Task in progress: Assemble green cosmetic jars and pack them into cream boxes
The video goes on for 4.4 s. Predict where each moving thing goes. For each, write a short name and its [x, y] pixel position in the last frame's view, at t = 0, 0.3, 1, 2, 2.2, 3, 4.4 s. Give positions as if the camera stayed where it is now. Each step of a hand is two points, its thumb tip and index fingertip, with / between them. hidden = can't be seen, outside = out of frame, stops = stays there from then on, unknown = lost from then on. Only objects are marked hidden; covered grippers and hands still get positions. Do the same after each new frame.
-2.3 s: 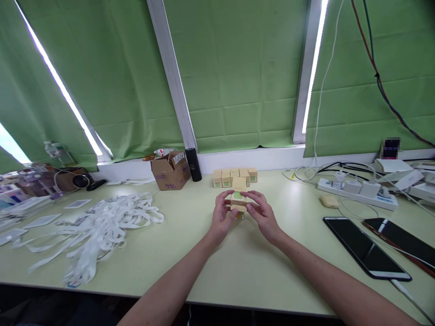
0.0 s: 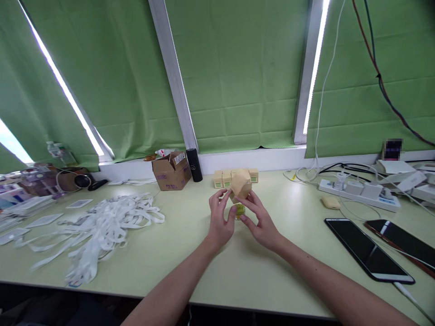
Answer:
small cream cardboard box: [241, 186] [225, 190] [225, 203] [235, 210] [236, 212] [242, 219] [243, 219]
green cosmetic jar: [240, 212] [240, 212] [243, 208] [251, 206] [255, 195] [248, 197] [242, 214]
left hand: [235, 206]/[232, 191] [230, 202]/[224, 192] [226, 204]/[219, 196] [229, 203]/[230, 197] [230, 202]/[231, 197] [234, 207]/[238, 198] [233, 210]/[238, 198]
right hand: [241, 215]/[236, 198] [241, 223]/[231, 205] [248, 213]/[244, 197] [254, 208]/[252, 202] [255, 198]/[256, 192] [250, 202]/[248, 191] [245, 208]/[241, 214]

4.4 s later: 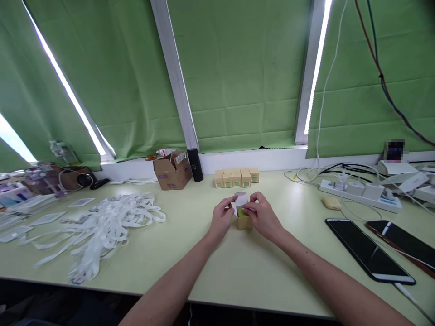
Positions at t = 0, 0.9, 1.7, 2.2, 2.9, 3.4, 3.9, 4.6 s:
left hand: [233, 210]/[238, 198] [231, 206]/[235, 197] [235, 210]/[235, 199] [235, 210]/[233, 202] [230, 211]/[235, 208] [235, 212]/[236, 213] [236, 213]/[238, 216] [230, 209]/[234, 203]
right hand: [246, 208]/[242, 214] [249, 203]/[248, 201] [244, 207]/[247, 201] [244, 208]/[246, 202] [247, 208]/[244, 209] [246, 212]/[243, 213] [248, 215]/[242, 217] [249, 218]/[243, 211]

